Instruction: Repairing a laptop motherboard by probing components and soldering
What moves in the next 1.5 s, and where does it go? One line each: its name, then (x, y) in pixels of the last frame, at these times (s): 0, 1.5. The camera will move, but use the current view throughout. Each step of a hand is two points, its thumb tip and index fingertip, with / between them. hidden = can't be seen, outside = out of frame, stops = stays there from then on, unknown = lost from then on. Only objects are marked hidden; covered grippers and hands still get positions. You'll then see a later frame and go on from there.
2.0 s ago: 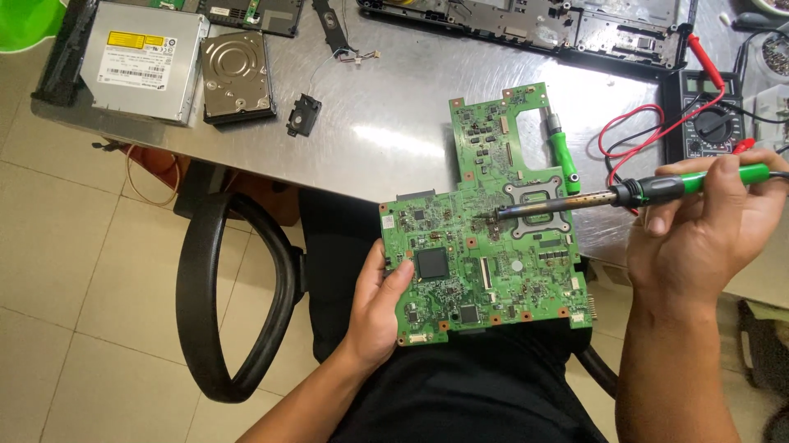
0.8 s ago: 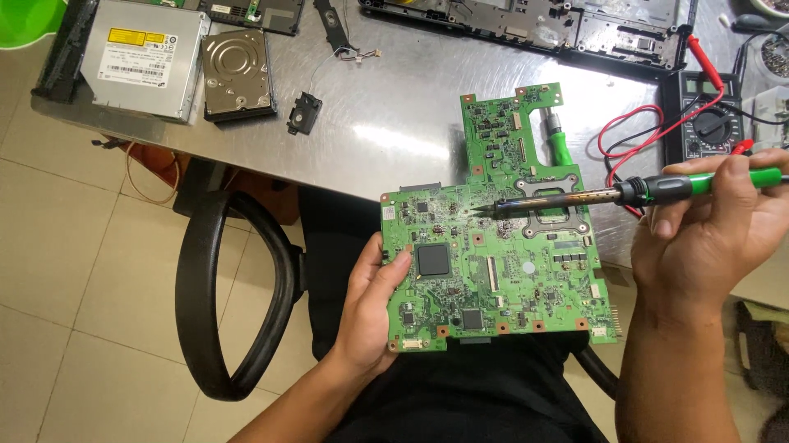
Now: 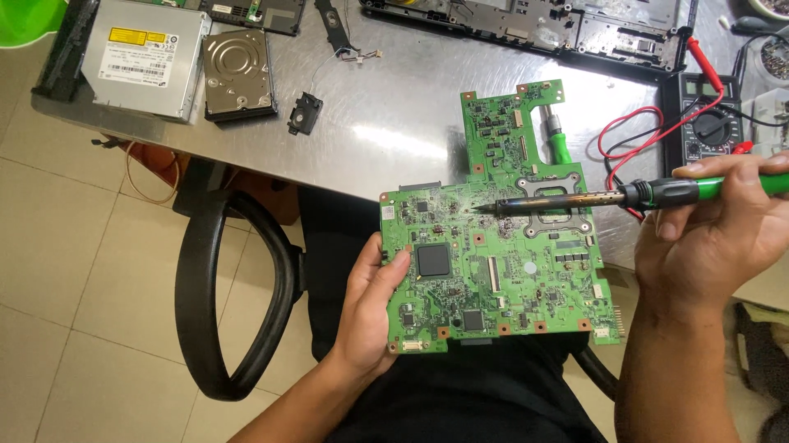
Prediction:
green laptop motherboard: (493, 245) (489, 210)
soldering iron with green and black handle: (639, 194) outside
left hand: (403, 256)/(411, 240) (416, 230)/(425, 225)
right hand: (744, 169)/(762, 170) outside

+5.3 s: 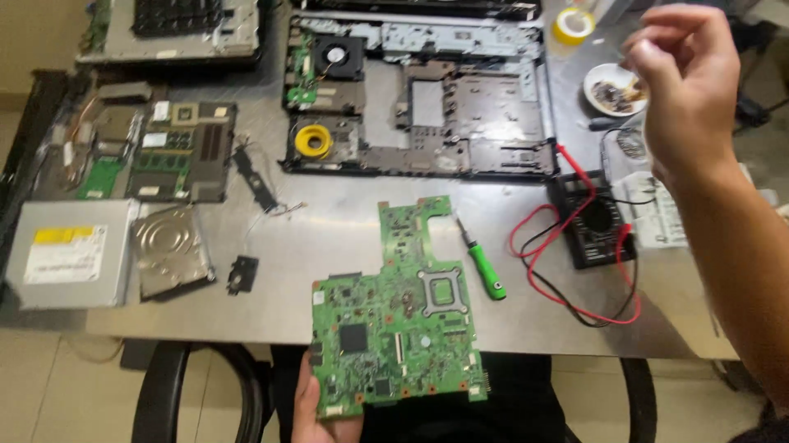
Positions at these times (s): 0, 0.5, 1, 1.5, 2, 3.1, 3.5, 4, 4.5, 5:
green laptop motherboard: (397, 327) (392, 299) (410, 284) stops
green-handled screwdriver: (482, 262) (469, 252) (535, 216) (454, 206) (429, 252) (438, 270) (433, 265) (429, 271) (427, 270) (434, 270)
left hand: (309, 381)/(317, 339) (312, 373)/(318, 359) (282, 382)/(273, 370) (324, 272)/(322, 241) (363, 295)/(348, 227) (360, 287)/(340, 232) (361, 284)/(341, 231) stops
right hand: (634, 61)/(652, 43) (480, 277)/(473, 241) (558, 226)/(558, 221) (480, 181)/(476, 182) (435, 260)/(449, 241) (441, 276)/(458, 281) (440, 272)/(455, 269) (435, 279)/(449, 278) (434, 274)/(449, 277) (438, 271)/(464, 283)

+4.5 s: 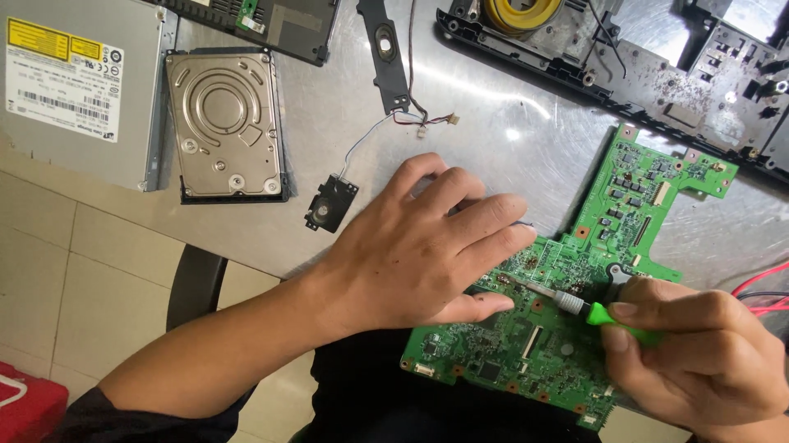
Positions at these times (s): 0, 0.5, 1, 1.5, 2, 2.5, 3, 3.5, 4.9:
green-handled screwdriver: (608, 319) (611, 315) (605, 318) (605, 322) (599, 318) (597, 316) (599, 318) (598, 318) (591, 317)

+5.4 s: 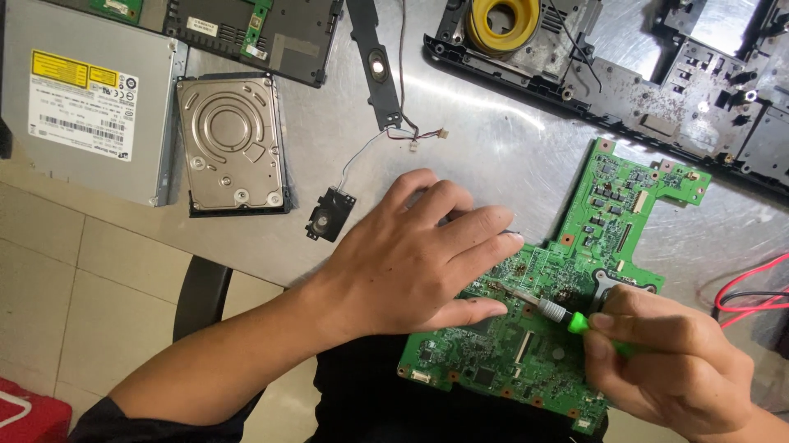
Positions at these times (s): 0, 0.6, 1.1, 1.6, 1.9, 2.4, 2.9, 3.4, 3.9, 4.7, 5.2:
green-handled screwdriver: (584, 326) (584, 324) (585, 324) (580, 319) (586, 316) (616, 312) (608, 305) (627, 299) (600, 321) (623, 308) (665, 279)
left hand: (502, 307)/(505, 241) (501, 307)/(508, 242) (503, 307)/(508, 240) (503, 309)/(510, 240) (497, 311)/(508, 242) (494, 303)/(505, 261) (496, 287)/(487, 273) (462, 211)/(464, 202) (494, 251)/(455, 248) (472, 267)/(497, 218) (415, 209)/(463, 201)
right hand: (587, 335)/(626, 368) (586, 333)/(626, 366) (589, 337)/(630, 366) (585, 331)/(622, 360) (589, 328)/(624, 355) (623, 318)/(674, 342) (623, 311)/(680, 326) (643, 297)/(695, 321) (605, 329)/(648, 362) (630, 314)/(673, 343) (693, 285)/(722, 316)

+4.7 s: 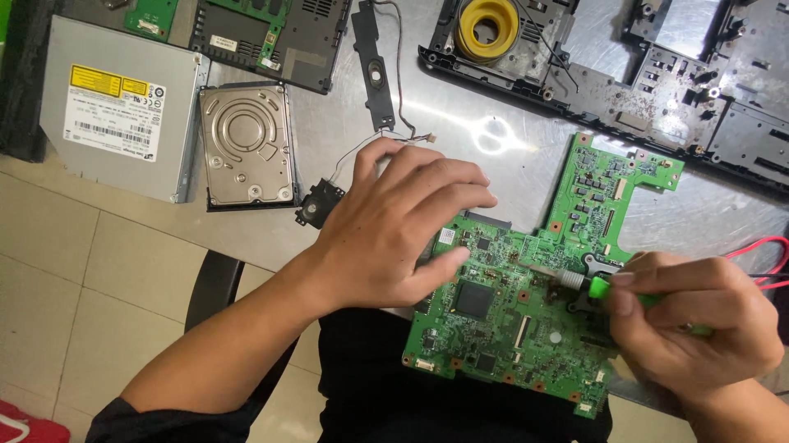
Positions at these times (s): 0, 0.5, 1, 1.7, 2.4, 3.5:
green-handled screwdriver: (609, 290) (648, 265) (757, 239) (725, 297) stops
left hand: (464, 249)/(484, 202) (412, 199)/(454, 188) (441, 225)/(455, 156) (422, 216)/(466, 174) (436, 215)/(494, 171) outside
right hand: (614, 292)/(653, 315) (671, 264)/(700, 292) (767, 292)/(744, 291) (692, 316)/(699, 306) (764, 354)/(784, 346) outside

